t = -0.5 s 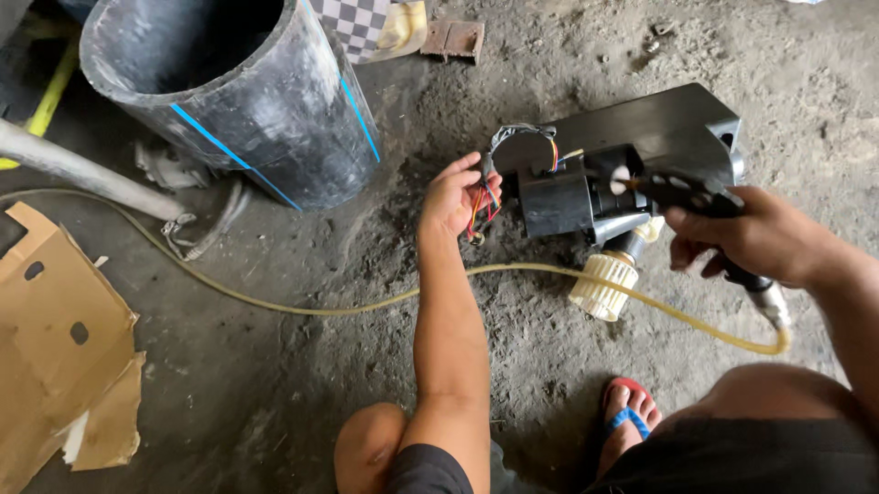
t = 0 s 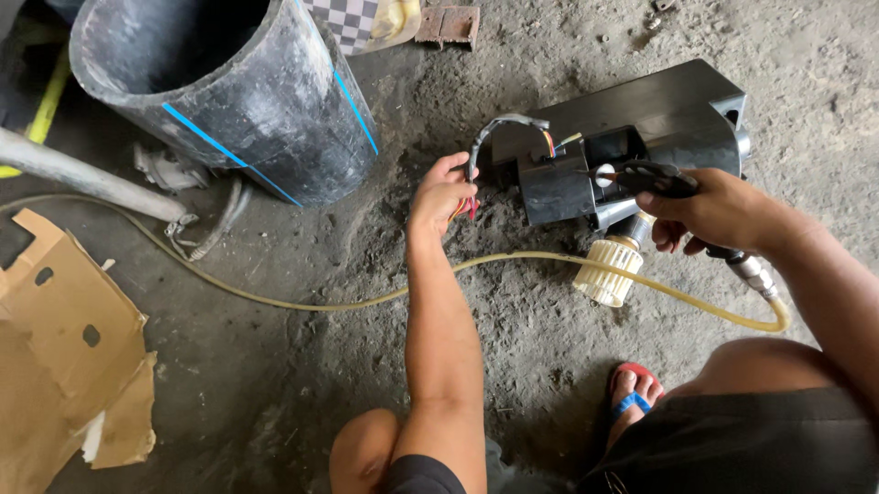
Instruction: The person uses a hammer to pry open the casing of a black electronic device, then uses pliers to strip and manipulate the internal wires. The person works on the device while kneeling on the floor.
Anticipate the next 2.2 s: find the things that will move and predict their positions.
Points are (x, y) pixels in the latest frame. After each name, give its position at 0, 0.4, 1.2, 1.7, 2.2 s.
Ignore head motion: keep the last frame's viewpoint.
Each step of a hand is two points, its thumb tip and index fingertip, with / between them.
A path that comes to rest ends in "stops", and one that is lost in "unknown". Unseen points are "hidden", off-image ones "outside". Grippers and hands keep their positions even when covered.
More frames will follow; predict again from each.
black air blow gun with yellow hose: (659, 180) (659, 184) (654, 192) stops
right hand: (638, 197)/(657, 221) (636, 199)/(657, 227) (632, 205)/(648, 226) (626, 208)/(641, 227) (628, 208)/(640, 229)

